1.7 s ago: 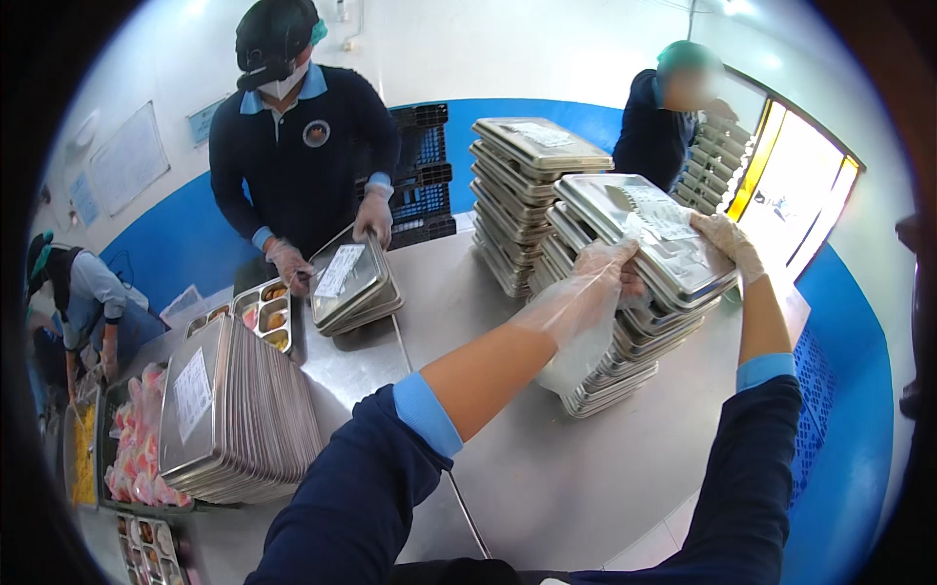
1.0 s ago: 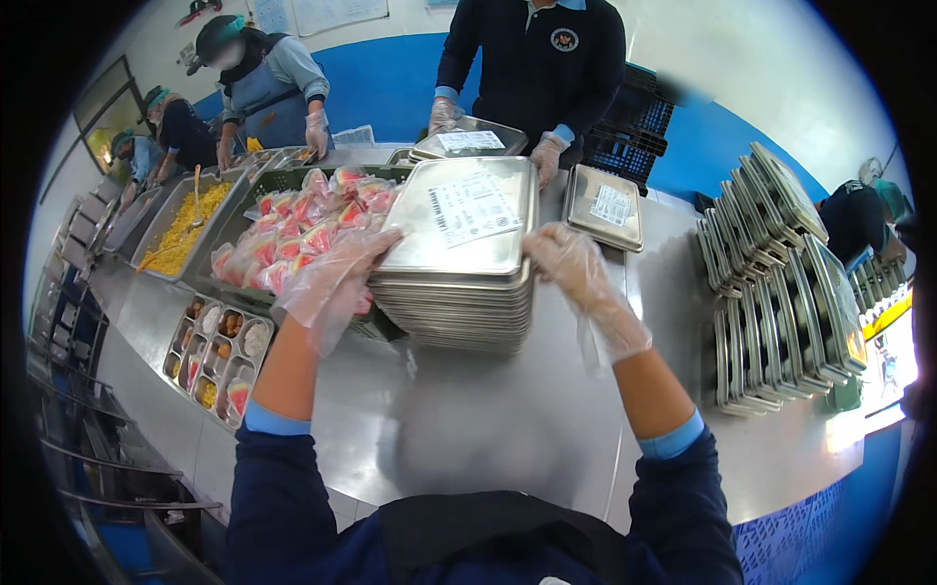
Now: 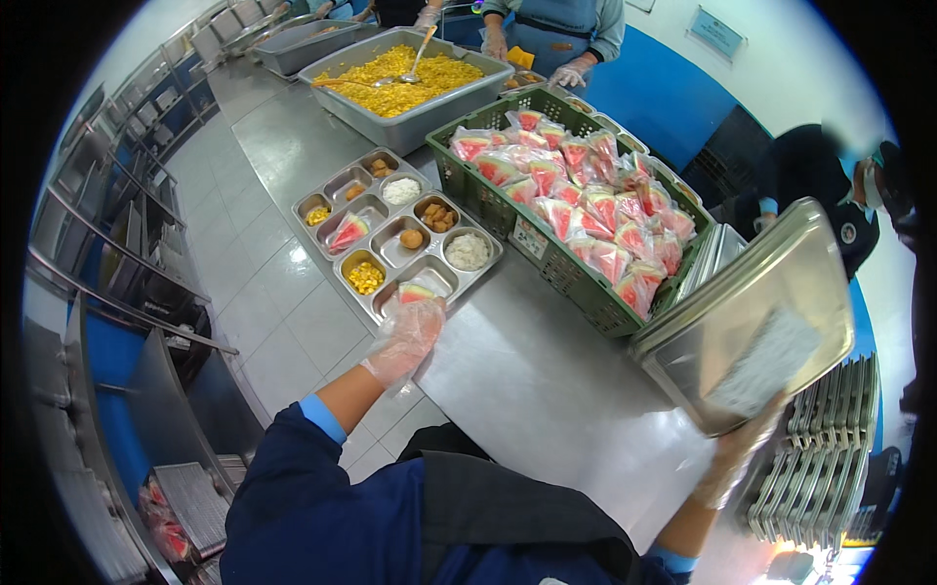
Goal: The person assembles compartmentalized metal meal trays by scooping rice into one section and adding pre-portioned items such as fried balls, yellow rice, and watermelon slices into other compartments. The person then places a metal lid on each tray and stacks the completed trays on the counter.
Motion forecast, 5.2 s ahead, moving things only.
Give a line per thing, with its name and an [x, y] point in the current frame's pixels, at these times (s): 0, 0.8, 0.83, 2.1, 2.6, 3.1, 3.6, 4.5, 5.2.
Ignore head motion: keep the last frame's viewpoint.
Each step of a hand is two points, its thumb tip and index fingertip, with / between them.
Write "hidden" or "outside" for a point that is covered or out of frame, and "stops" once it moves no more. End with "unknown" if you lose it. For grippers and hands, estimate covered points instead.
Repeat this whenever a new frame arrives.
metal tray lid with white label: [750, 322] [523, 370] [522, 371] [874, 489] [865, 493] stops
metal tray lid with white label: [717, 257] [717, 257] [717, 257] [717, 257] [717, 257] [739, 295] [773, 281] [524, 353] [547, 417]
compartment tray filled with food: [356, 200] [356, 200] [356, 200] [356, 200] [356, 200] [356, 200] [356, 200] [458, 335] [549, 402]
left hand: [437, 318]/[433, 314] [485, 344]/[477, 336] [483, 346]/[475, 339] [879, 478]/[875, 478] [860, 477]/[854, 467] [715, 311]/[729, 294] [702, 255]/[697, 240] [445, 296]/[437, 291] [514, 387]/[496, 372]
right hand: [781, 389]/[776, 372] [583, 355]/[593, 359] [582, 356]/[594, 359] unknown

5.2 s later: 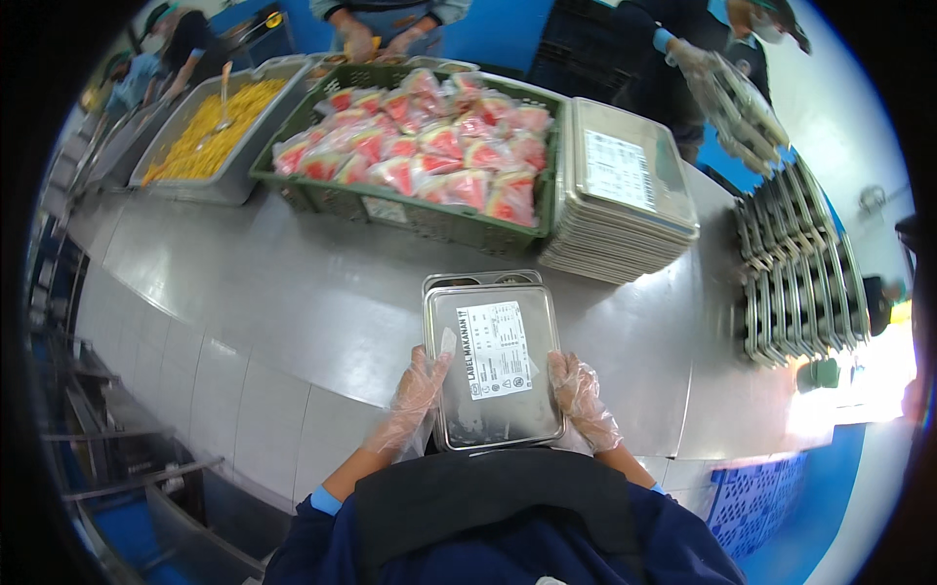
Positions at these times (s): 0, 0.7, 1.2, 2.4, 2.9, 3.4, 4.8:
metal tray lid with white label: [493, 366] [572, 357] [810, 304] [871, 282] [880, 291] hidden hidden
compartment tray filled with food: [488, 351] [567, 360] [807, 306] [865, 288] [874, 291] hidden hidden
left hand: [446, 355]/[426, 349] [534, 352]/[512, 339] [787, 283]/[774, 270] [869, 259]/[860, 270] [770, 308]/[748, 317] [433, 401]/[425, 395] [108, 376]/[113, 379]
right hand: [554, 355]/[561, 362] [610, 388]/[613, 396] [819, 350]/[817, 347] [887, 300]/[884, 304] [846, 345]/[859, 335] [542, 367]/[541, 356] [106, 269]/[107, 269]

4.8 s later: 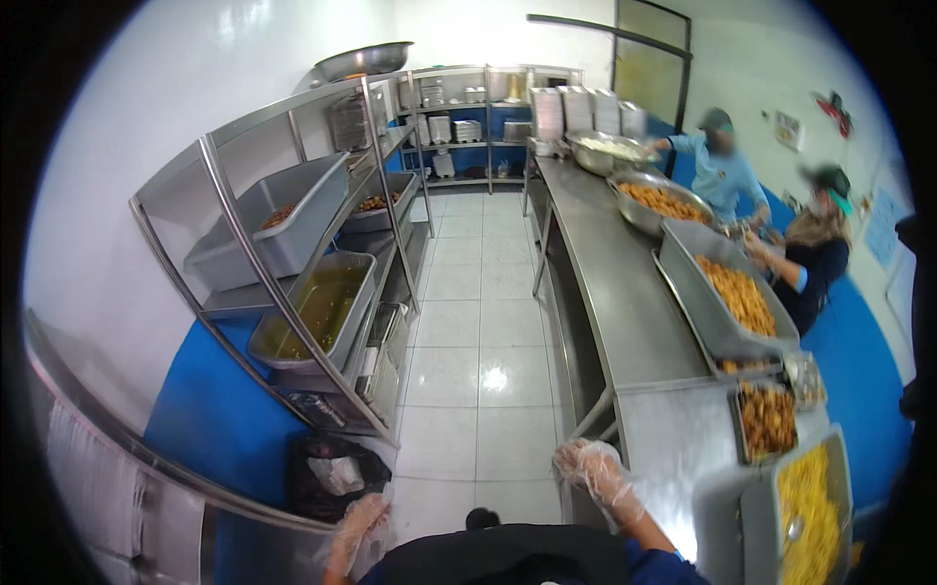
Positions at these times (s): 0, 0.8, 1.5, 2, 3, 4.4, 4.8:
teal plastic rice scoop: hidden [600, 153] [600, 153] [600, 153] [600, 153] [585, 155] [578, 147]
left hand: [386, 502]/[387, 504] [448, 250]/[442, 257] [517, 137]/[515, 140] [533, 143]/[531, 143] [531, 140]/[531, 140] [535, 135]/[539, 140] [532, 142]/[534, 147]
right hand: [564, 471]/[561, 465] [550, 226]/[553, 224] [556, 180]/[558, 182] [550, 157]/[556, 157] [559, 137]/[564, 140] [584, 155]/[590, 156] [583, 148]/[584, 145]

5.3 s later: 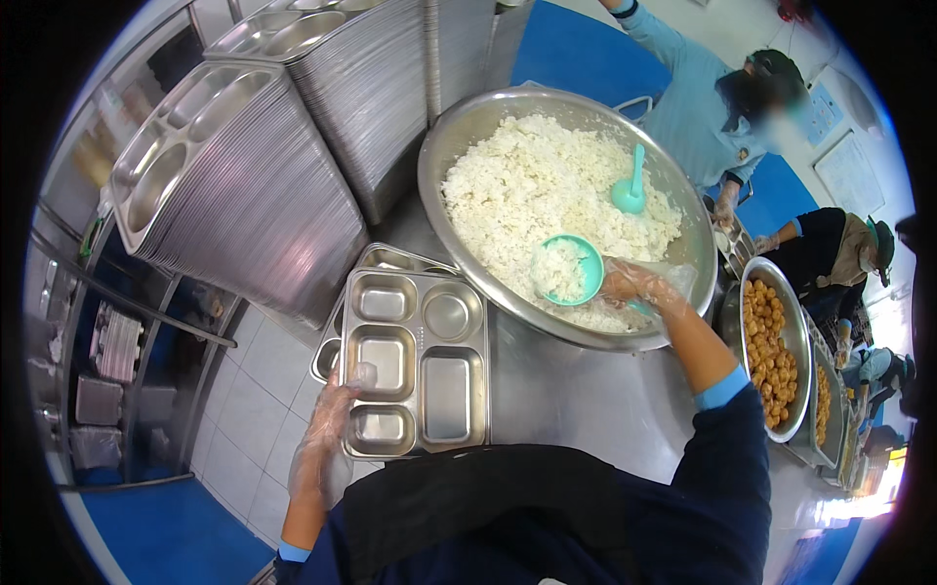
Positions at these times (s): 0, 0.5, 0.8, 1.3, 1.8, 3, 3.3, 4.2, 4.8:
teal plastic rice scoop: [571, 271] [419, 291] [454, 338] [605, 453] [713, 433] [564, 296] [645, 340] [650, 410] [672, 477]
steel five-compartment tray: [417, 363] [385, 363] [409, 373] [579, 435] [681, 454] [751, 466] stops
steel five-compartment tray: [366, 300] [366, 300] [366, 300] [366, 300] [397, 329] [440, 382] [526, 413] [566, 417] [652, 442]
left hand: [360, 384]/[352, 361] [334, 389]/[330, 354] [350, 395]/[346, 355] [533, 434]/[534, 400] [322, 337]/[309, 332] [364, 424]/[370, 411] [441, 443]/[447, 431] [497, 418]/[501, 403] [605, 452]/[606, 429]
right hand: [582, 291]/[583, 282] [480, 295]/[442, 255] [528, 336]/[484, 306] [607, 471]/[620, 455] [718, 437]/[731, 420] [593, 293]/[573, 274] [661, 355]/[648, 333] [658, 434]/[677, 398] [670, 492]/[675, 490]

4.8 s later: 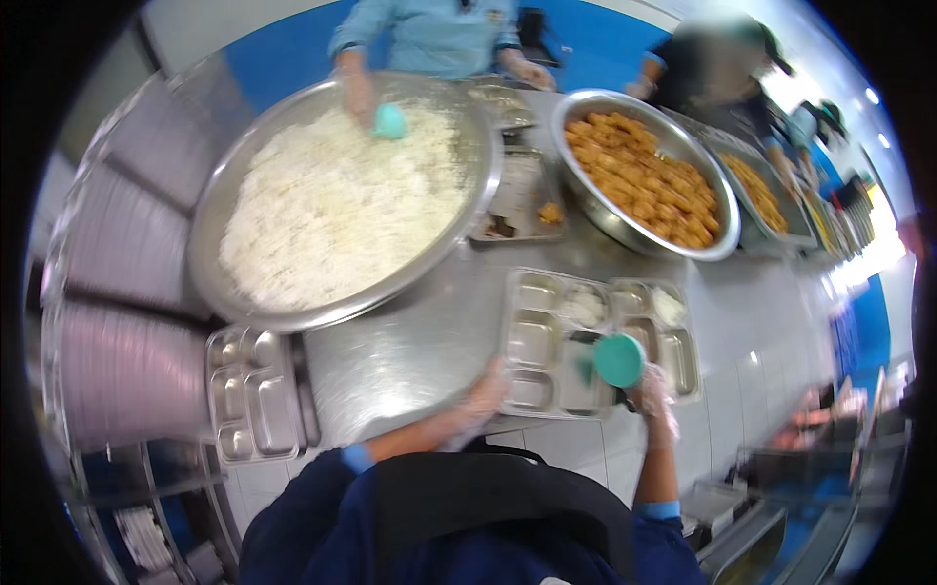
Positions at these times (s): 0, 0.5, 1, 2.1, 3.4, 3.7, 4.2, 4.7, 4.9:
teal plastic rice scoop: [619, 360] [607, 278] [285, 258] [463, 270] [337, 243] [333, 252] [347, 290] [308, 260] [312, 286]
steel five-compartment tray: [559, 344] [603, 326] [619, 306] stops
steel five-compartment tray: [252, 392] [252, 392] [282, 388] [381, 394] [464, 368] stops
steel five-compartment tray: hidden hidden hidden [249, 396] [257, 394] [264, 393] [244, 390] [246, 415] [255, 418]
left hand: [514, 382]/[507, 358] [382, 372]/[374, 352] [241, 429]/[227, 431] [337, 450]/[334, 449] [233, 427]/[215, 417] [240, 434]/[229, 437] [224, 434]/[223, 432] [241, 474]/[237, 458] [252, 479]/[248, 458]
right hand: [625, 377]/[630, 372] [615, 287]/[617, 250] [304, 243]/[287, 233] [489, 295]/[468, 269] [366, 226]/[334, 207] [360, 226]/[324, 226] [359, 275]/[328, 266] [325, 256]/[294, 238] [329, 268]/[301, 259]

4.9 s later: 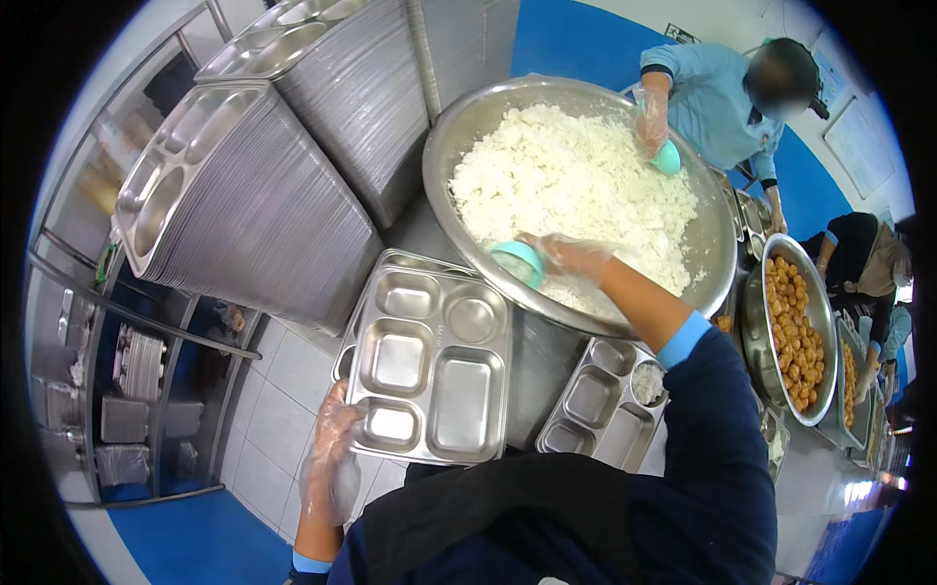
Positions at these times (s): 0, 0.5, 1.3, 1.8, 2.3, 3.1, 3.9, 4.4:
teal plastic rice scoop: [517, 265] [535, 297] [499, 339] [641, 435] [687, 459] [702, 481] [522, 212] [506, 243]
steel five-compartment tray: [770, 456] [770, 456] [770, 456] [770, 456] [770, 456] [785, 471] [793, 468] [793, 468]
steel five-compartment tray: [740, 427] [740, 427] [740, 427] [740, 427] [740, 427] [742, 453] [770, 458] [770, 458]
steel five-compartment tray: [605, 407] [605, 407] [605, 407] [609, 415] [648, 442] [660, 458] [687, 439] [687, 439]
steel five-compartment tray: [430, 364] [446, 385] [450, 404] [501, 416] [537, 431] [600, 405] [640, 436] [640, 436]
steel five-compartment tray: [384, 278] [384, 278] [384, 278] [384, 278] [384, 278] [384, 278] [390, 328] [398, 326]
left hand: [361, 411]/[364, 387] [375, 432]/[379, 408] [385, 438]/[387, 421] [397, 437]/[403, 415] [416, 427]/[426, 400] [534, 406]/[528, 385] [343, 322]/[326, 320] [344, 327]/[337, 324]
right hand: [540, 259]/[522, 235] [560, 311]/[536, 273] [516, 331]/[516, 292] [641, 458]/[666, 424] [707, 479]/[714, 456] [708, 494]/[713, 485] [552, 218]/[540, 188] [538, 233]/[507, 217]

